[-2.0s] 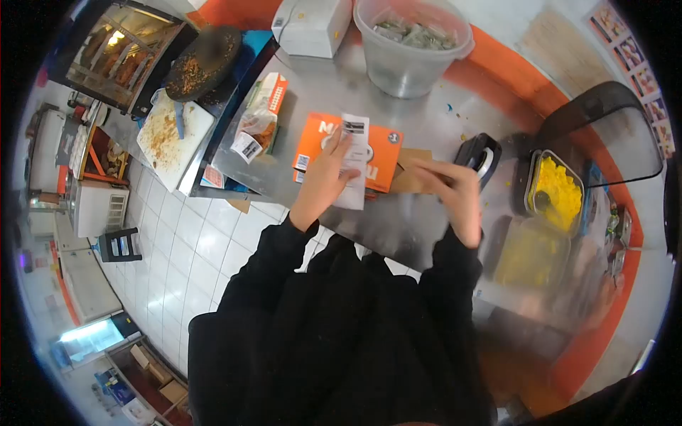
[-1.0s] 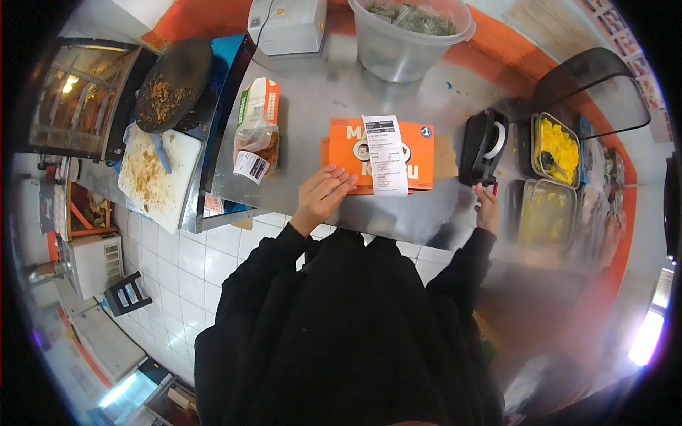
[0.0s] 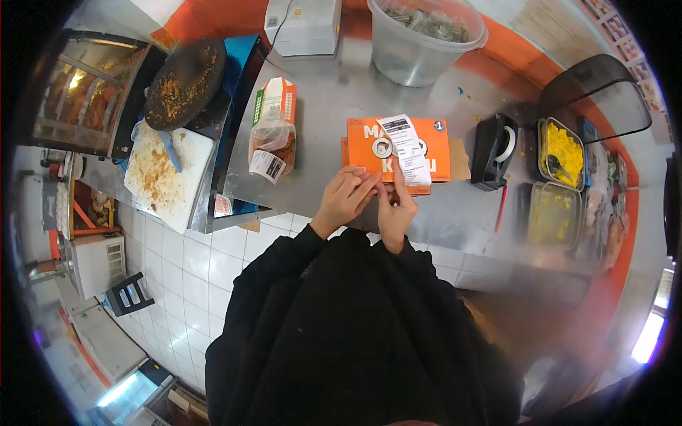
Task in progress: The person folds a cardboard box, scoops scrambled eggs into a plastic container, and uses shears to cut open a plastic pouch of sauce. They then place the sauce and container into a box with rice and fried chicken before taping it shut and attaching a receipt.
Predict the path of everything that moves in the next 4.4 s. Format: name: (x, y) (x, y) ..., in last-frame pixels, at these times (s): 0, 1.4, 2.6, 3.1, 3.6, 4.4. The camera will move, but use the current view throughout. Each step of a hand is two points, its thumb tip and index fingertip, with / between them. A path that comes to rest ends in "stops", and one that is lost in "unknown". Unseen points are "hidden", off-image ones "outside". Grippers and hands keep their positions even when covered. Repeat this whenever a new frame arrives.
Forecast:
orange printed box (upper): (397, 150) (371, 146) (450, 221) (540, 335) (534, 375) hidden
orange printed box (lower): (344, 152) (344, 152) hidden hidden (523, 372) hidden
long white receipt: (407, 150) (407, 150) (470, 211) (549, 338) (539, 379) hidden
brown paper box: (458, 160) (401, 144) (464, 264) (532, 362) (527, 393) hidden
right hand: (377, 181)/(393, 162) (423, 188)/(395, 111) (502, 246)/(482, 233) (537, 365)/(531, 351) (526, 400)/(527, 390) (560, 377)/(565, 379)

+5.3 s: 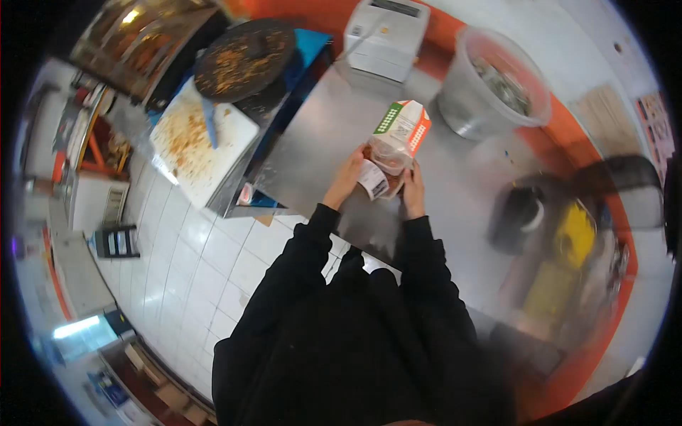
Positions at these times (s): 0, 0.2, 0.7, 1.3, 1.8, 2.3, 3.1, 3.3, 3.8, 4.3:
white, green and orange fried chicken box: (394, 146) (445, 160) (462, 173) (462, 180) stops
short white receipt: (372, 179) (443, 206) (472, 217) (489, 261) (494, 262) (494, 262) (494, 262) (494, 262) hidden hidden
small clear plastic container: (389, 157) (449, 179) (468, 188) (468, 188) (468, 191) (485, 249) (506, 249) (543, 223) (537, 219) (539, 219)
left hand: (361, 152)/(364, 144) (438, 185)/(430, 162) (470, 225)/(466, 192) (490, 269)/(493, 258) (493, 220)/(486, 206) (511, 246)/(503, 251) (529, 249)/(530, 231) (562, 227)/(562, 215) (553, 215)/(551, 205) (554, 212)/(552, 209)
right hand: (405, 165)/(408, 154) (464, 181)/(462, 171) (532, 250)/(542, 247) (537, 246)/(547, 241) (576, 250)/(578, 246) (574, 251)/(579, 248) (570, 244)/(569, 247) (574, 247)/(569, 247) (585, 259)/(580, 257) (577, 245)/(578, 246)

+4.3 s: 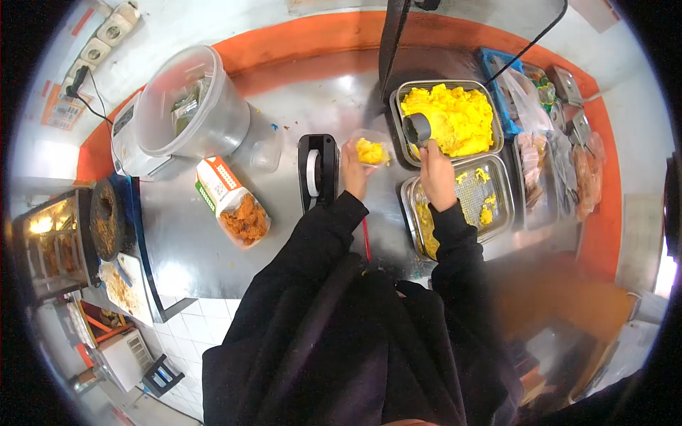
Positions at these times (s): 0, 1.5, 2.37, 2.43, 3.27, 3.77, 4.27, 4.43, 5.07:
small clear plastic container: (369, 150) (374, 137) (365, 139) (366, 140) (393, 134) (417, 133) (395, 134) (382, 138) (379, 143)
dark measuring scoop: (418, 128) (392, 164) (433, 139) (433, 139) (443, 128) (449, 119) (458, 115) (452, 131) (423, 144)
left hand: (350, 142)/(358, 135) (351, 136)/(363, 135) (345, 131)/(362, 123) (346, 131)/(363, 124) (391, 126)/(397, 115) (404, 117)/(419, 111) (378, 123)/(394, 115) (361, 129)/(378, 120) (360, 134)/(378, 126)
right hand: (417, 152)/(422, 149) (393, 155)/(391, 164) (436, 150)/(439, 153) (435, 150)/(439, 152) (464, 140)/(452, 142) (462, 149)/(463, 144) (468, 138)/(467, 137) (461, 143)/(461, 143) (436, 151)/(436, 148)

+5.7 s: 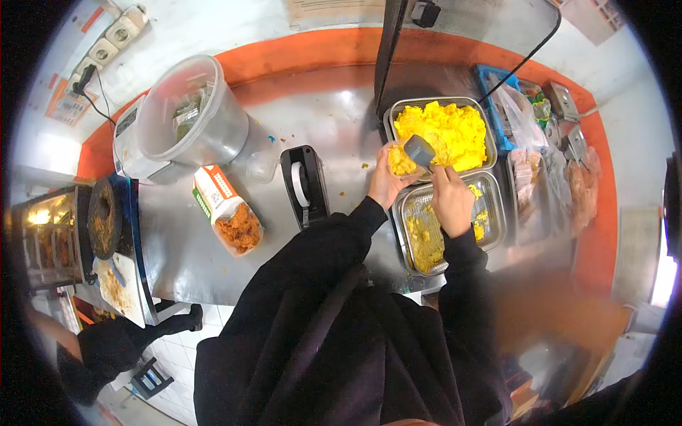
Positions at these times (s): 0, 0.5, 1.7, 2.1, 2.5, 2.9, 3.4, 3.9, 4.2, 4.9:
small clear plastic container: (402, 161) (291, 207) (265, 273) (265, 274) (268, 268) (275, 284) (289, 279) (318, 257) (315, 264) (316, 303)
clear plastic lid: (262, 165) (262, 165) (255, 274) (268, 270) (269, 265) (277, 282) (290, 276) (320, 255) (317, 262) (317, 301)
dark measuring scoop: (419, 151) (431, 158) stops
left hand: (383, 146)/(399, 141) (267, 200)/(286, 183) (276, 283)/(248, 256) (269, 288)/(252, 259) (263, 265)/(261, 259) (262, 280)/(263, 273) (271, 259)/(280, 262) (302, 239)/(313, 243) (305, 243)/(306, 243) (316, 293)/(314, 286)
right hand: (437, 176)/(438, 174) (415, 171)/(418, 158) (266, 283)/(245, 255) (278, 286)/(255, 262) (268, 258)/(274, 250) (293, 263)/(286, 265) (299, 257)/(300, 257) (311, 298)/(312, 295) (323, 266)/(322, 260) (312, 238)/(310, 237)

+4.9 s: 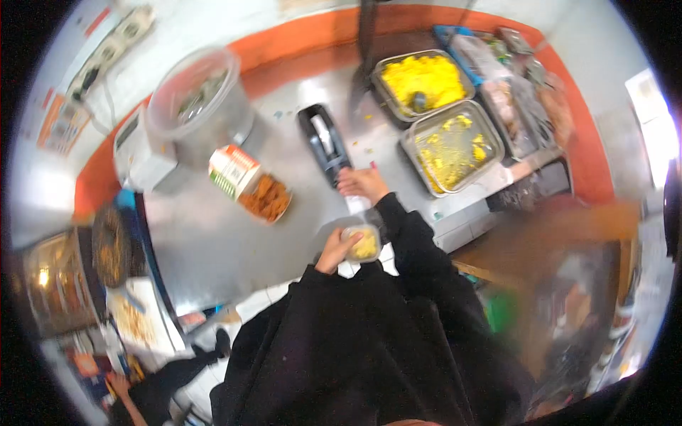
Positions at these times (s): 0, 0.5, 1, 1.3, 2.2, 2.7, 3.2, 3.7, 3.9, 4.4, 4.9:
small clear plastic container: (361, 243) (358, 236) (364, 215) (399, 188) (399, 173) stops
clear plastic lid: (361, 242) (358, 235) (365, 214) (400, 187) (398, 172) stops
left hand: (360, 231)/(354, 231) (356, 221)/(351, 220) (350, 200)/(346, 198) (391, 178)/(378, 178) (411, 247)/(407, 253) (398, 267)/(396, 268) (397, 285)/(396, 285) (384, 262)/(380, 262) (420, 183)/(409, 176) (255, 209)/(245, 214) (258, 224)/(254, 228)
right hand: (344, 173)/(341, 176) (366, 187)/(368, 190) (374, 233)/(368, 223) (461, 200)/(445, 190) (491, 44)/(488, 41) (501, 58)/(499, 57) (500, 55)/(499, 53) (513, 28)/(512, 23) (487, 89)/(483, 81) (305, 187)/(300, 174) (282, 195)/(286, 196)

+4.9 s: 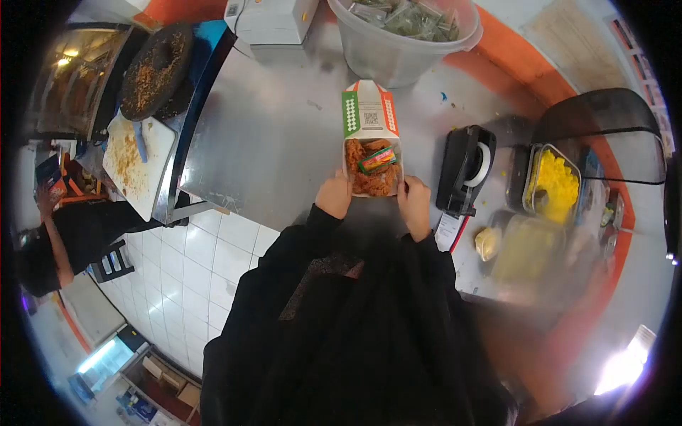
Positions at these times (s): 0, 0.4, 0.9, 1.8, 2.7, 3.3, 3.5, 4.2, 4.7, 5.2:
white, green and orange fried chicken box: (372, 140) (368, 147) (376, 173) (382, 230) (380, 239) (382, 235) (377, 232) (384, 229) (392, 234) (395, 244)
left hand: (350, 185)/(340, 184) (341, 161)/(326, 154) (336, 165)/(356, 150) (392, 233)/(392, 196) (397, 224)/(398, 208) (384, 215)/(375, 192) (374, 217)/(360, 197) (387, 207)/(378, 205) (394, 216)/(386, 207) (395, 232)/(387, 222)
right hand: (401, 185)/(402, 188) (407, 165)/(412, 167) (411, 170)/(402, 153) (397, 198)/(400, 189) (402, 216)/(407, 204) (397, 211)/(400, 209) (400, 213)/(402, 210) (469, 221)/(463, 222) (462, 217)/(464, 221) (444, 233)/(444, 230)

